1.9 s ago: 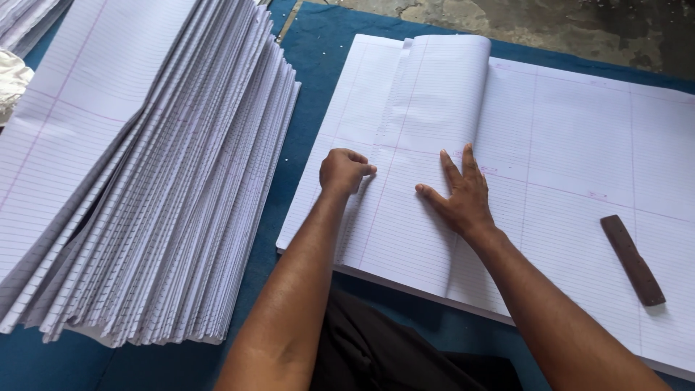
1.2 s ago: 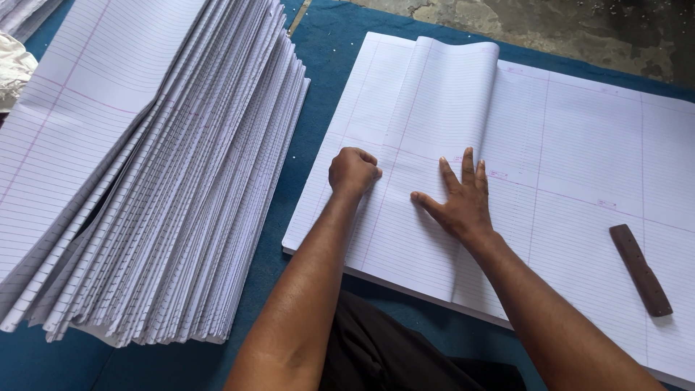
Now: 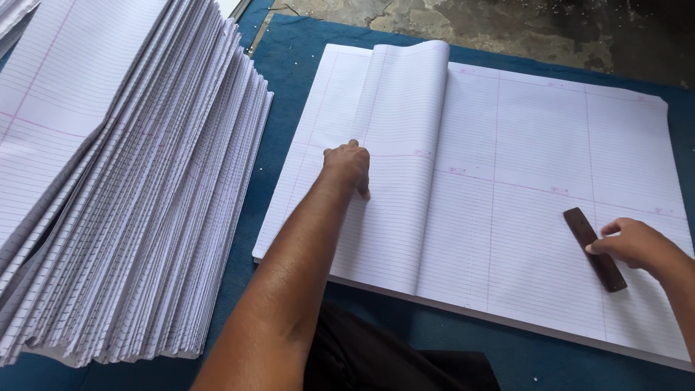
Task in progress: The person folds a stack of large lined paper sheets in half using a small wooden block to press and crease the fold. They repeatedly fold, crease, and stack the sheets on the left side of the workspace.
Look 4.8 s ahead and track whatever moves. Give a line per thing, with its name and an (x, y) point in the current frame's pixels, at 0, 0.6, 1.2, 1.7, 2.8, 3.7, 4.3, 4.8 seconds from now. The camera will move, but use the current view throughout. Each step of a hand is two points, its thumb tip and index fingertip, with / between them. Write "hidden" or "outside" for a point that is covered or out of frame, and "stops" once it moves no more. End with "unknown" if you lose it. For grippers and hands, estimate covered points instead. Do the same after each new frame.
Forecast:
dark wooden block: (595, 250) (487, 186) (422, 190) (439, 107) (447, 71) (431, 231) (437, 282) (636, 245)
left hand: (367, 198)/(360, 176) (367, 195)/(376, 153) (369, 196)/(376, 148) (368, 193)/(375, 148) (365, 189)/(374, 142) (357, 183)/(367, 149) (368, 191)/(372, 171) (438, 225)/(399, 182)
right hand: (592, 250)/(611, 233) (486, 192)/(484, 180) (429, 202)/(412, 183) (443, 128)/(436, 106) (447, 92)/(446, 70) (430, 240)/(414, 223) (440, 287)/(415, 268) (622, 237)/(613, 211)

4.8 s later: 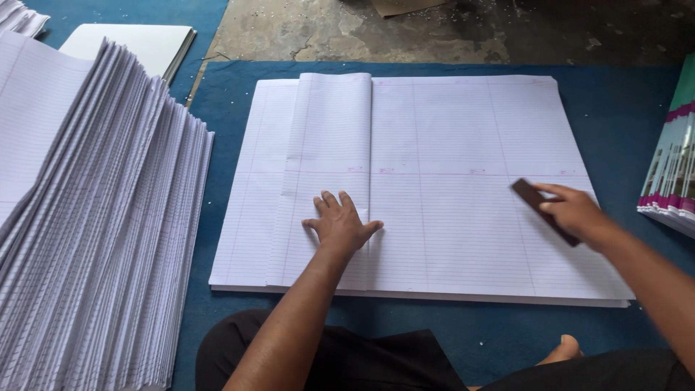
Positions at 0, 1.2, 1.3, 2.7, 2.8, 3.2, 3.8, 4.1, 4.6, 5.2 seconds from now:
dark wooden block: (545, 212) (643, 234) stops
bundle of lined paper sheets: (327, 179) (341, 169) (344, 163) (259, 139) (220, 137) (3, 145) outside outside (23, 197) outside
left hand: (380, 227)/(341, 195) (347, 167)/(342, 150) (349, 157)/(343, 133) (226, 147)/(218, 118) (183, 133)/(174, 100) outside outside (4, 212)/outside (19, 215)/outside (167, 143)/(173, 143)
right hand: (543, 208)/(533, 187) (497, 185)/(504, 170) (470, 184)/(479, 171) (290, 169)/(304, 159) (252, 157)/(267, 145) (38, 164)/(74, 134) outside/(38, 216) outside/(47, 200) (14, 269)/(79, 204) (259, 201)/(277, 177)

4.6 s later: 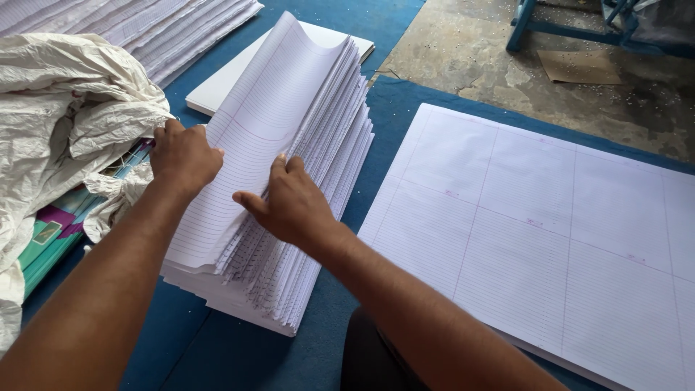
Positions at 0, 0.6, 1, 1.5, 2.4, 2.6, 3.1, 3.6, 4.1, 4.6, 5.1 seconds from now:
bundle of lined paper sheets: (250, 141) (230, 140) (230, 140) (230, 140) hidden hidden hidden hidden hidden hidden hidden
bundle of lined paper sheets: (559, 235) (559, 235) (559, 235) (559, 235) (571, 237) (581, 234) (581, 229) (609, 229) (601, 223) (587, 223) (600, 221)
left hand: (222, 153)/(200, 137) (374, 134)/(376, 135) (467, 226)/(468, 228) (530, 292)/(535, 283) (640, 346)/(641, 335) (656, 354)/(650, 344) outside/(686, 317) outside/(691, 298) (680, 246)/(673, 254) (658, 230)/(652, 238) outside/(664, 235)
right hand: (235, 198)/(282, 161) (423, 208)/(435, 192) (525, 269)/(527, 256) (681, 347)/(686, 333) outside outside outside outside outside outside outside

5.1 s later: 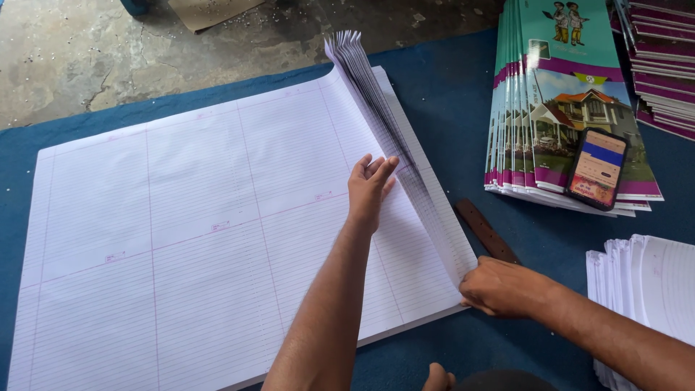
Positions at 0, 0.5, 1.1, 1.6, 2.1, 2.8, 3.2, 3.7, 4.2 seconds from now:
left hand: (396, 159)/(370, 157) (394, 161)/(371, 158) (399, 183)/(382, 151) (403, 169)/(394, 164) (398, 172)/(396, 167) (398, 170)/(397, 168) (389, 174)/(393, 182) (383, 166)/(360, 147) (387, 166)/(380, 159)
right hand: (461, 307)/(484, 306) (461, 306)/(486, 308) (461, 306)/(482, 305) (461, 306)/(482, 306) (461, 307)/(482, 306) (461, 306)/(480, 305) (456, 309)/(478, 297) (416, 186)/(424, 187) (447, 203)/(448, 210)

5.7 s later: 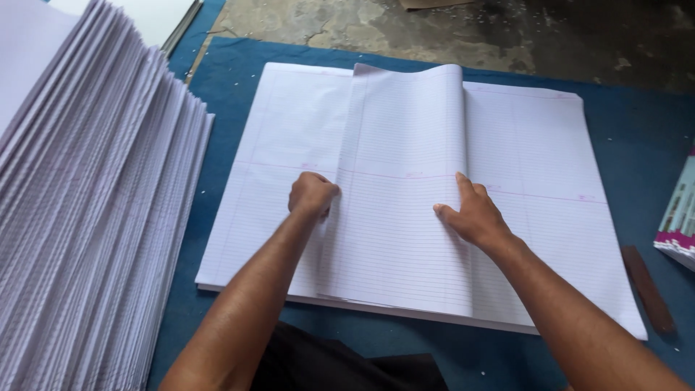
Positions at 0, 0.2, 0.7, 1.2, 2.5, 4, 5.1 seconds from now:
dark wooden block: (648, 289) (648, 289) hidden hidden hidden (656, 301) (410, 202)
bundle of lined paper sheets: (396, 182) (368, 180) (334, 177) (326, 175) stops
left hand: (337, 192)/(332, 194) (302, 187)/(298, 188) (254, 178)/(250, 179) (245, 176)/(241, 177) (295, 179)/(302, 179) (363, 219)/(365, 172) (364, 217)/(366, 172)
right hand: (438, 209)/(463, 177) (416, 206)/(442, 172) (389, 203)/(415, 168) (383, 203)/(409, 168) (388, 194)/(413, 163) (636, 297)/(654, 286) (424, 207)/(398, 194)

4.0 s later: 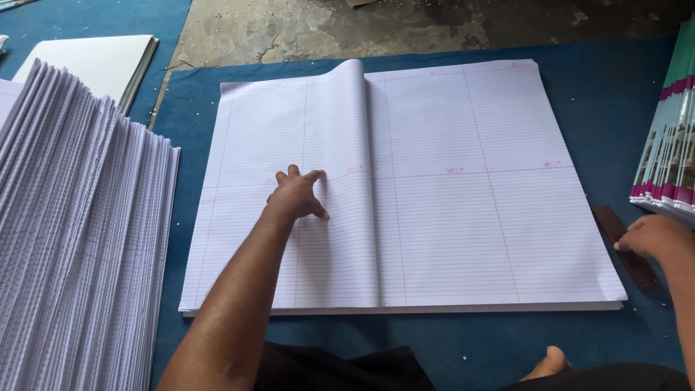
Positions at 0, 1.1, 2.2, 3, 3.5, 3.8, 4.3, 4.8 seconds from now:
dark wooden block: (627, 248) (351, 198) (363, 87) (358, 92) (362, 142) (366, 178) (369, 221) (376, 262)
left hand: (328, 220)/(324, 175) (329, 219)/(325, 175) (326, 214)/(325, 171) (327, 217)/(325, 174) (330, 221)/(323, 174) (319, 217)/(317, 202) (315, 210)/(315, 203) (317, 210)/(315, 199)
right hand: (618, 247)/(634, 232) (381, 199)/(355, 190) (391, 102)/(373, 83) (374, 106)/(367, 90) (384, 156)/(369, 138) (384, 187)/(367, 170) (389, 224)/(367, 209) (393, 261)/(371, 249)

